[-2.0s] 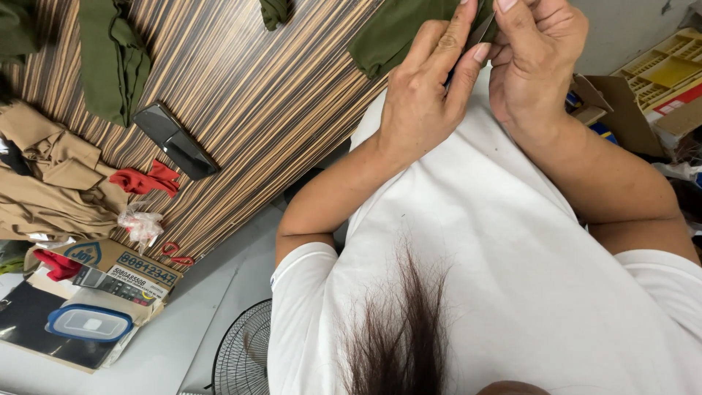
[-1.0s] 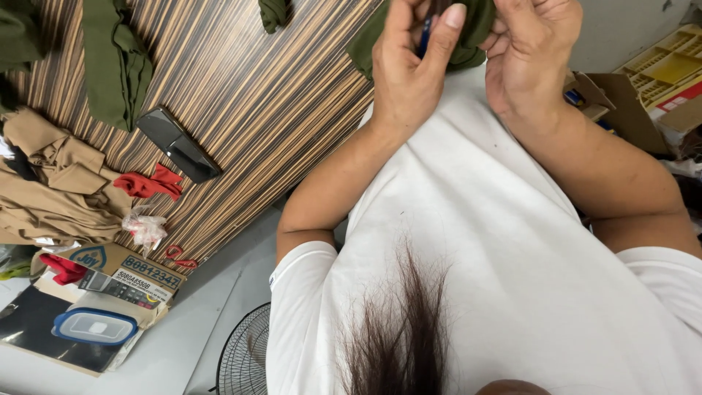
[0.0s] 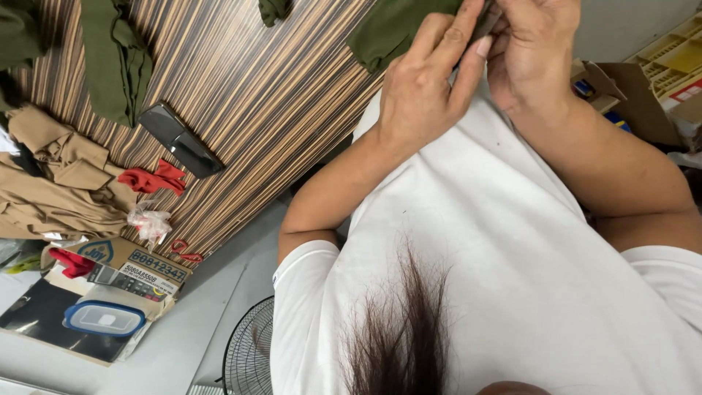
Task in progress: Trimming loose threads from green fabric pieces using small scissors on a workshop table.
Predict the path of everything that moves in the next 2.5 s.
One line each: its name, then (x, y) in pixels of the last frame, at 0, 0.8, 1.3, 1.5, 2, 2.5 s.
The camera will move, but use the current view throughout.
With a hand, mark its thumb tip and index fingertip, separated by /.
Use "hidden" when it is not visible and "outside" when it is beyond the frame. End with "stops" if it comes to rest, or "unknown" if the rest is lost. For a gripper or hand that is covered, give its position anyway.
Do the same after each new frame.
small blue-handled thread snips: (474, 39) (469, 22) (465, 17) (466, 15) (465, 18) (448, 31)
left hand: (480, 45)/outside (473, 36)/outside (470, 28)/outside (469, 27)/outside (467, 30)/outside (463, 23)/outside

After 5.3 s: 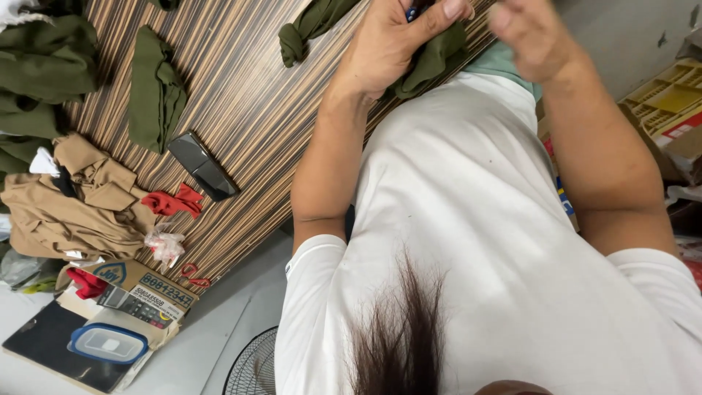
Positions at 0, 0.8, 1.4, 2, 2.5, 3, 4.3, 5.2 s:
green fabric piece: (430, 57) (453, 41) (488, 53) (514, 38) (487, 25) (485, 49) (448, 50) (417, 37)
small blue-handled thread snips: (414, 9) (273, 6) (409, 33) (410, 60) (400, 61) (435, 53) (411, 53) (446, 98)
left hand: (461, 2)/(467, 8) outside/(313, 2) (452, 51)/(443, 34) (458, 52)/(463, 33) (435, 61)/(430, 58) (469, 46)/(469, 31) (435, 38)/(432, 19) (457, 71)/(455, 64)
right hand: (494, 11)/(478, 28) outside (512, 32)/(508, 44) (502, 34)/(499, 7) outside (479, 35)/(490, 23) (479, 53)/(484, 50) (486, 30)/(493, 35)

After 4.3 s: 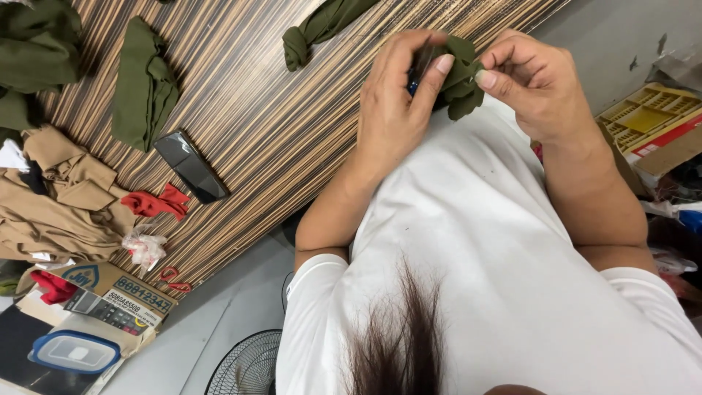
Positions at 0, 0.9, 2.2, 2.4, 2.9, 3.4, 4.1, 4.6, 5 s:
green fabric piece: (458, 75) (429, 60) (434, 67) (435, 66) (438, 76) (430, 79) stops
small blue-handled thread snips: (418, 72) (451, 119) (431, 97) (429, 98) (429, 100) (451, 114) (442, 114) stops
left hand: (443, 60)/(440, 41) (463, 94)/(461, 88) (464, 90)/(453, 95) (458, 89)/(447, 97) (456, 90)/(447, 92) (458, 116)/(453, 75) (453, 113)/(449, 71) (450, 116)/(449, 76) (451, 116)/(451, 78)
right hand: (480, 75)/(484, 72) (490, 55)/(496, 59) (491, 71)/(483, 80) (484, 71)/(484, 77) (468, 76)/(472, 87) (474, 68)/(475, 79) (471, 72)/(472, 86) stops

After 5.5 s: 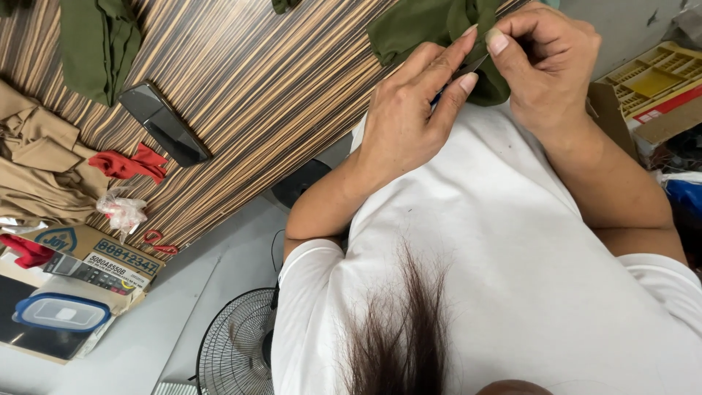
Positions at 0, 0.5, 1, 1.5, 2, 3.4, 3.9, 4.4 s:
green fabric piece: (439, 31) (452, 48) (441, 35) (439, 35) (454, 54) (452, 59) (446, 46) (458, 53)
small blue-handled thread snips: (455, 79) (449, 77) (444, 75) (456, 79) (418, 59) (425, 66) (426, 73) (435, 68)
left hand: (467, 80)/(470, 29) (439, 40)/outside (453, 64)/(460, 43) (462, 81)/(449, 56) (438, 47)/(444, 29) (441, 56)/(430, 44) (456, 66)/(446, 65) (475, 80)/(448, 15)
right hand: (491, 27)/(494, 45) (478, 29)/(480, 42) (475, 40)/(481, 58) (472, 49)/(478, 67) (474, 37)/(483, 57) (462, 46)/(471, 58) (478, 43)/(474, 55) (501, 22)/(499, 45)

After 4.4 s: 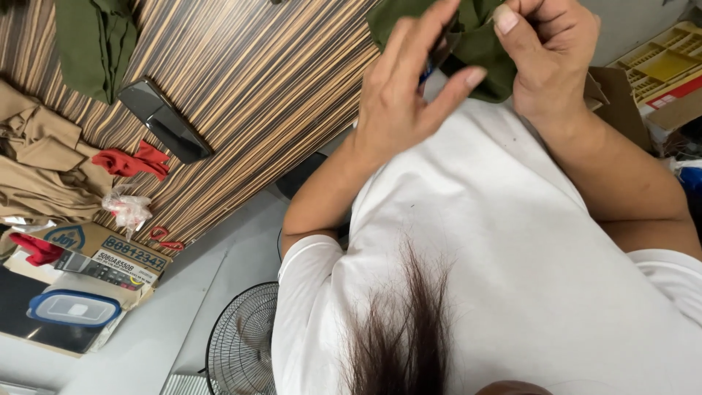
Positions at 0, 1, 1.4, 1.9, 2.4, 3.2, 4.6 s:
green fabric piece: (461, 42) (435, 30) (432, 29) (434, 25) (434, 25) (433, 21) (457, 8)
small blue-handled thread snips: (437, 59) (456, 67) (455, 67) (456, 52) (455, 67) (468, 42) (500, 53)
left hand: (479, 71)/(450, 3) (468, 71)/(461, 22) (471, 68)/(466, 18) (460, 61)/(464, 15) (473, 67)/(466, 19) (467, 60)/(466, 12) (514, 53)/(507, 2)
right hand: (506, 8)/(504, 33) (489, 18)/(489, 36) (491, 14)/(489, 32) (493, 14)/(490, 31) (498, 12)/(495, 27) (490, 10)/(489, 26) (532, 1)/(522, 16)

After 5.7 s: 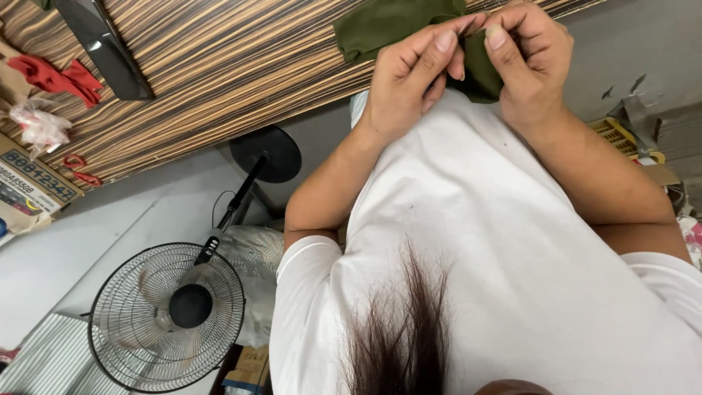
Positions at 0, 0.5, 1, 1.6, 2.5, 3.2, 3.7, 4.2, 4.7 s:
green fabric piece: (422, 27) (429, 27) (417, 17) (431, 21) (417, 17) (418, 26) (423, 25) (429, 23) (414, 16)
small blue-handled thread snips: hidden (424, 38) (437, 43) (396, 42) (407, 37) (402, 39) (408, 35) (403, 29) (428, 50)
left hand: (446, 37)/(476, 18) (424, 46)/(436, 14) (442, 51)/(453, 11) (443, 32)/(412, 30) (426, 35)/(438, 30) (434, 30)/(432, 38) (433, 28)/(432, 34) (439, 17)/(438, 15) (441, 24)/(442, 5)
right hand: (493, 26)/(486, 36) (471, 25)/(474, 18) (460, 28)/(466, 25) (466, 21)/(471, 12) (444, 39)/(460, 16) (470, 16)/(474, 22) (471, 38)/(472, 23) (478, 13)/(469, 17) (464, 25)/(461, 17)

